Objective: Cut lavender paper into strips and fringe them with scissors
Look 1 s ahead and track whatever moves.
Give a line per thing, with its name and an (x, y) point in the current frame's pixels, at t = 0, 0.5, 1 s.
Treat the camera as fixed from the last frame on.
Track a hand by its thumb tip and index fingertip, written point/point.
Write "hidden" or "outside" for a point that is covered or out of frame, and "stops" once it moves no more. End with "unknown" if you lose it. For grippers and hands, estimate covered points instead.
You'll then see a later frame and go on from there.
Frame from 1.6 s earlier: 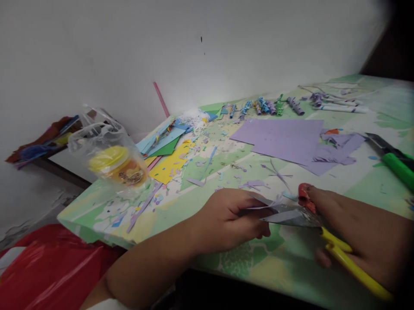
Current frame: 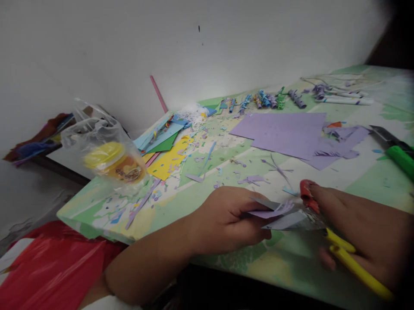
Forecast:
right hand: (313, 237)/(297, 203) (316, 234)/(302, 212) (314, 232)/(303, 215)

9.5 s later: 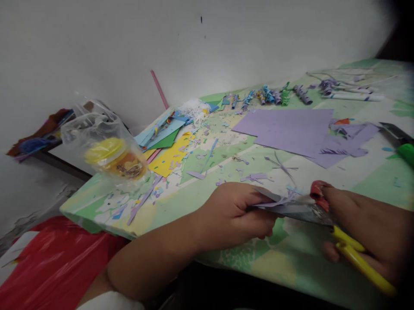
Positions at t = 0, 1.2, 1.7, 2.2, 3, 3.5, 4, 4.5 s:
small fringed lavender paper piece: (273, 204) (262, 194) (269, 199) (266, 201) (268, 202) (271, 206) (274, 208) (271, 203)
left hand: (277, 220)/(271, 243) (274, 211)/(270, 226) (273, 220)/(273, 238) (276, 220)/(270, 240) (278, 220)/(274, 239) (272, 219)/(272, 241) (278, 221)/(275, 245) (275, 223)/(278, 230)
right hand: (321, 231)/(311, 211) (319, 233)/(307, 205) (314, 235)/(309, 213) (322, 233)/(309, 202) (327, 236)/(308, 200) (327, 236)/(308, 204) (323, 236)/(305, 205) (327, 234)/(312, 212)

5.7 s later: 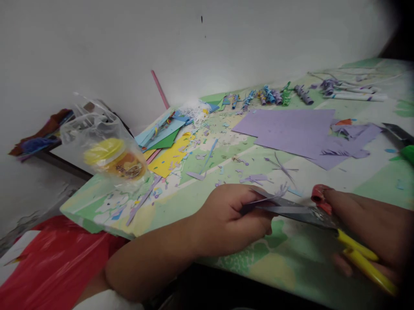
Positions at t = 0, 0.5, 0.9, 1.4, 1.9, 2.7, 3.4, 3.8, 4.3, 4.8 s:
small fringed lavender paper piece: (263, 201) (266, 200) (269, 203) (276, 210) (279, 215) (277, 214) (277, 215) (277, 214) (272, 211) (268, 204)
left hand: (270, 221)/(271, 234) (270, 222)/(272, 237) (276, 223)/(277, 240) (278, 227)/(281, 241) (282, 231)/(283, 245) (283, 229)/(275, 253) (284, 229)/(278, 258) (287, 232)/(282, 251) (282, 231)/(277, 253) (272, 223)/(277, 243)

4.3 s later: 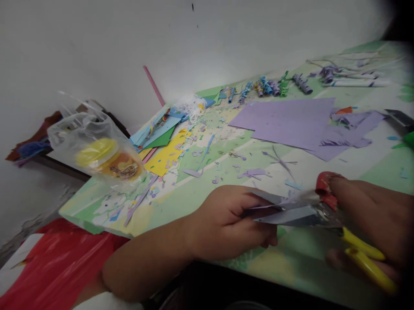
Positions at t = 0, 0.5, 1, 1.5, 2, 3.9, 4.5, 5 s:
scissors with red and yellow handles: (327, 217) (324, 213) (324, 214) (317, 211) (307, 202) hidden hidden hidden
small fringed lavender paper piece: (269, 207) (265, 199) (270, 201) (269, 196) (259, 183) (231, 174) (241, 168) (254, 190)
left hand: (279, 228)/(275, 251) (270, 220)/(274, 241) (275, 221)/(276, 240) (268, 215)/(269, 236) (260, 202)/(262, 212) (245, 150)/(247, 170) (266, 173)/(255, 185) (268, 206)/(268, 221)
right hand: (323, 236)/(313, 197) (326, 233)/(309, 192) (322, 238)/(304, 193) (315, 234)/(305, 201) (311, 222)/(302, 200) unknown

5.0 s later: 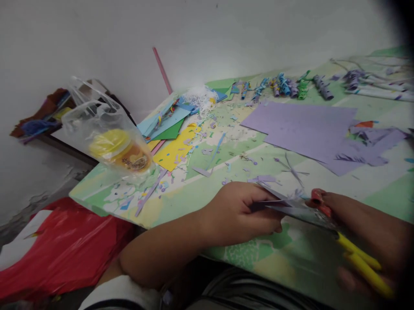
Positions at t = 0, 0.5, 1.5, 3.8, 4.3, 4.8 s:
small fringed lavender paper piece: (272, 204) (278, 211) (280, 212) (283, 207) (284, 211) (287, 216)
left hand: (286, 222)/(284, 236) (288, 227)/(287, 253) (285, 233)/(284, 249) (298, 223)/(291, 245) (289, 233)/(289, 252) (284, 235)/(290, 257)

